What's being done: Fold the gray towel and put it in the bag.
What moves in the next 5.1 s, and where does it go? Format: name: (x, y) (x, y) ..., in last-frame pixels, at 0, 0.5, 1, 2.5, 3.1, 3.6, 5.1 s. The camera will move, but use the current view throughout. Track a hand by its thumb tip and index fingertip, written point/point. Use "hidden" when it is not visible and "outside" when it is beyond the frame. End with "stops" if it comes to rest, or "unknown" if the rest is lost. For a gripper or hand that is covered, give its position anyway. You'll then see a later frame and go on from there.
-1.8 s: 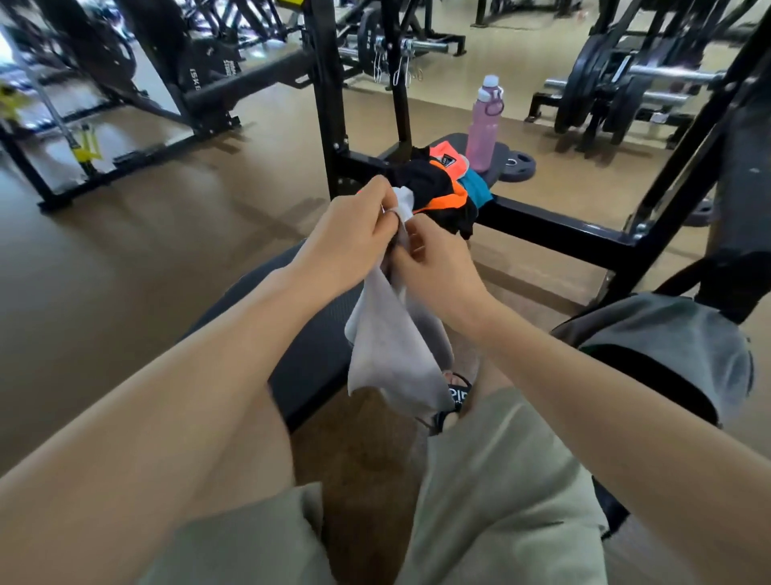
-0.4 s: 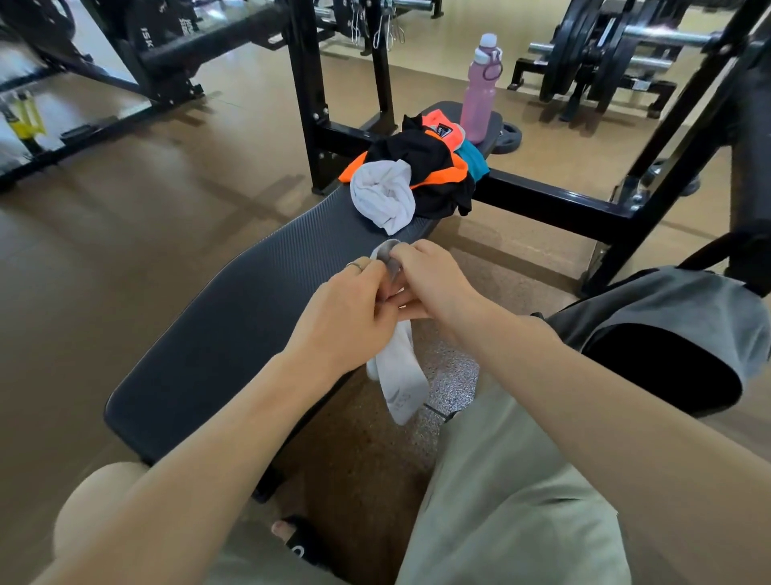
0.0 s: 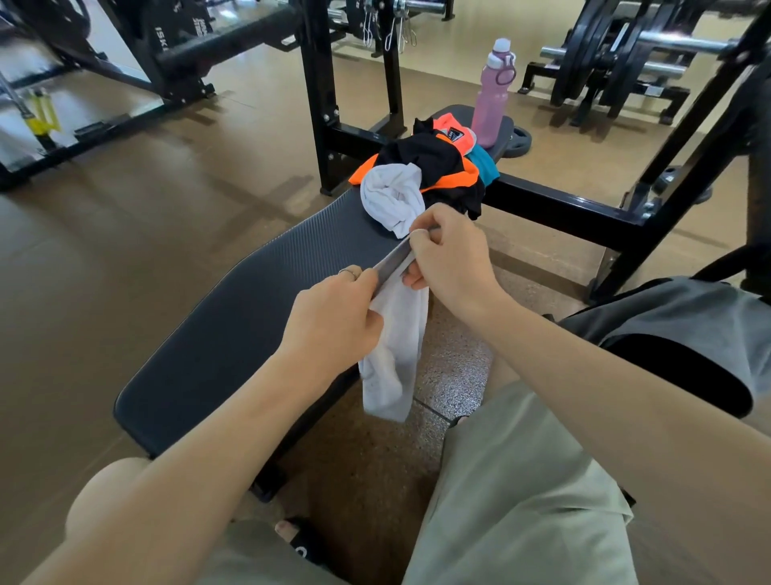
gray towel: (396, 328) (400, 286) (375, 311) (387, 288) (377, 326) (364, 341) (340, 258)
left hand: (366, 300)/(365, 298) (351, 309)/(348, 302) (310, 278)/(293, 294) (283, 293)/(277, 308) (354, 247)/(347, 238) (348, 264)/(341, 261) (201, 280)/(207, 275)
right hand: (425, 233)/(413, 235) (444, 184)/(436, 184) (473, 199)/(467, 201) (494, 178)/(490, 181) (368, 287)/(348, 240) (357, 255)/(354, 258) (450, 153)/(438, 154)

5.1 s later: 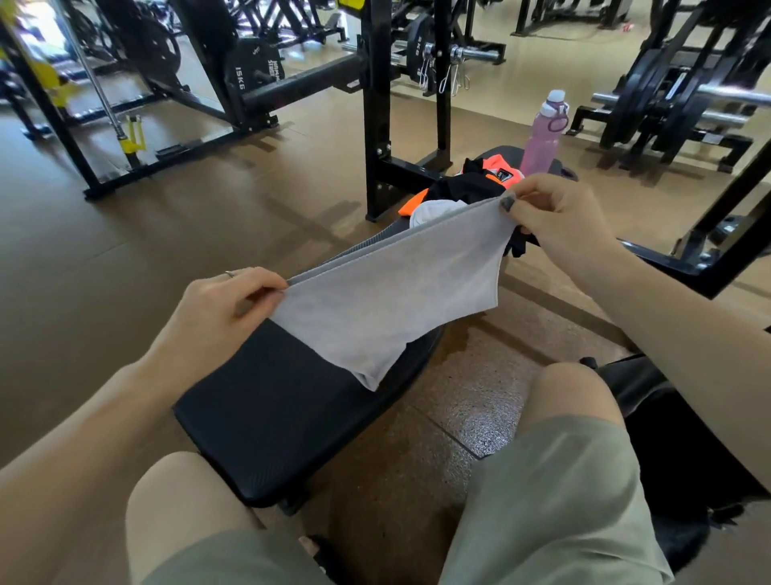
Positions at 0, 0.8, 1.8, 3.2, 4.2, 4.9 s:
gray towel: (398, 287) (390, 294) (304, 300) (334, 333) (334, 334) (328, 335)
left hand: (274, 296)/(280, 292) (266, 308)/(269, 310) (242, 380)/(240, 386) (224, 334)/(226, 331) (229, 342)/(235, 340) (350, 418)/(331, 404)
right hand: (508, 200)/(497, 201) (512, 192)/(502, 186) (415, 300)/(413, 300) (314, 400)/(314, 390) (331, 457)/(311, 439) (373, 398)/(376, 403)

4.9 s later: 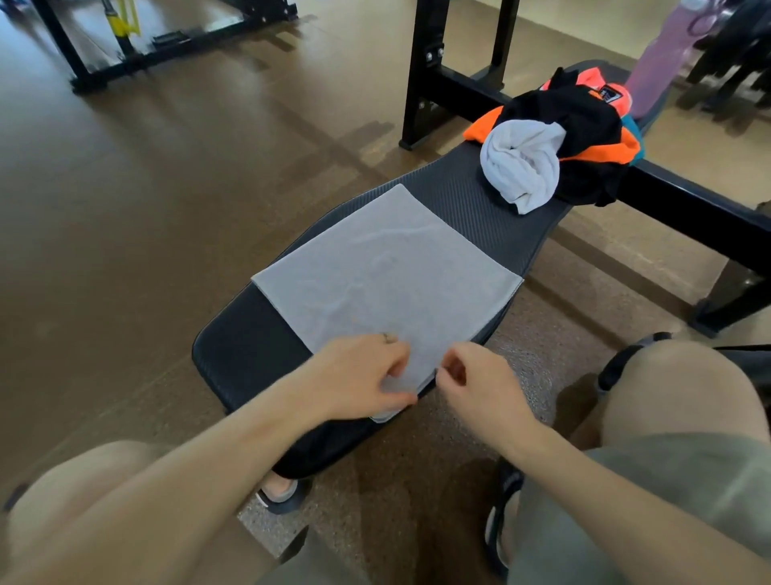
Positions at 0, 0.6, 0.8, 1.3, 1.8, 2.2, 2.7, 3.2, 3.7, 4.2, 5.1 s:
gray towel: (388, 287) (387, 285) (386, 285) (387, 283) (386, 284) (387, 284) (389, 288) (389, 290) (399, 277) (427, 265) (435, 267)
left hand: (416, 394)/(391, 375) (398, 405)/(396, 396) (400, 410)/(394, 401) (419, 389)/(407, 387) (418, 388)/(406, 385) (403, 400)/(396, 397) (266, 283)/(247, 268) (258, 275)/(258, 276) (269, 274)/(274, 263) (368, 169)/(373, 175) (395, 181)/(398, 188)
right hand: (439, 369)/(443, 376) (423, 368)/(434, 371) (435, 366)/(434, 371) (430, 362)/(429, 369) (429, 358)/(425, 372) (432, 368)/(437, 378) (351, 434)/(362, 410) (389, 426)/(366, 413) (410, 382)/(410, 382) (511, 285)/(513, 277) (515, 281)/(512, 281)

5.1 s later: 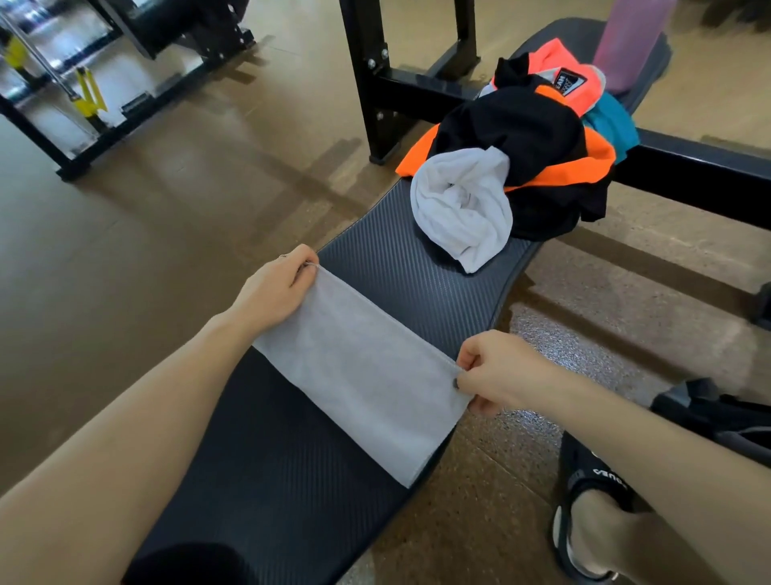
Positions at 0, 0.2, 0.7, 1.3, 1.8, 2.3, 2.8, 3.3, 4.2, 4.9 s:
gray towel: (364, 372) (362, 373) (362, 374) (363, 376) (363, 378) (364, 378) (369, 376) (358, 379) (345, 409) (330, 400)
left hand: (308, 264)/(314, 271) (308, 267)/(312, 276) (311, 268)/(302, 274) (270, 298)/(273, 310) (294, 277)/(296, 261) (306, 272)/(307, 277) (307, 271)/(311, 262) (382, 382)/(367, 335) (368, 523)/(365, 508) (330, 465)/(330, 454)
right hand: (463, 379)/(459, 380) (464, 381)/(461, 394) (466, 387)/(466, 386) (470, 373)/(464, 382) (462, 371)/(466, 377) (468, 369)/(467, 378) (465, 369)/(474, 369) (461, 369)/(469, 357) (462, 475)/(408, 457) (400, 419)/(404, 422)

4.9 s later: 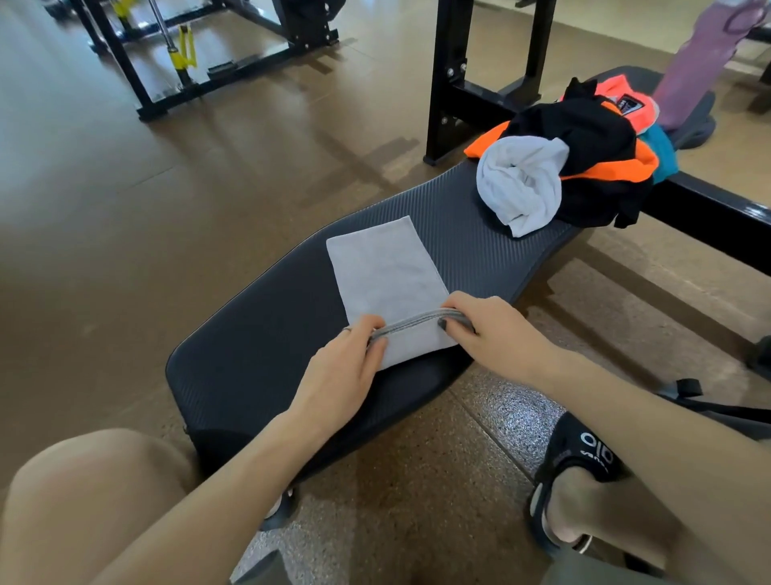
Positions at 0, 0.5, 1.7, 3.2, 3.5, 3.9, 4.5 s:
gray towel: (393, 291) (387, 288) (383, 271) (384, 292) (385, 296) (410, 329) outside
left hand: (383, 339)/(383, 333) (371, 318)/(367, 320) (362, 296)/(350, 312) (339, 283)/(337, 292) (347, 289)/(348, 292) (393, 330)/(377, 338) outside
right hand: (445, 321)/(447, 324) (435, 302)/(450, 297) (429, 271)/(434, 271) (419, 264)/(427, 267) (418, 254)/(426, 262) (431, 291)/(464, 284) outside

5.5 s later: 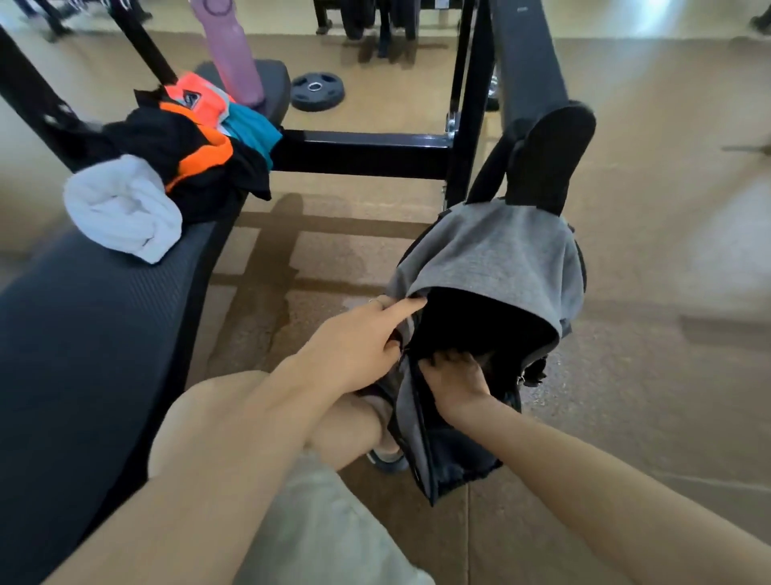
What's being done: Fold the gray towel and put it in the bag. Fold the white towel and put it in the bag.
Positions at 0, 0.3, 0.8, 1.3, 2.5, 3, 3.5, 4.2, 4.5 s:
white towel: (123, 209) (123, 209) (123, 209) outside outside outside outside outside outside
left hand: (394, 334)/(425, 288) (229, 287)/(242, 240) (95, 365)/(77, 317) outside outside outside outside outside outside
right hand: (441, 382)/(429, 360) (314, 331)/(305, 329) (119, 264)/(102, 218) outside outside outside outside outside outside

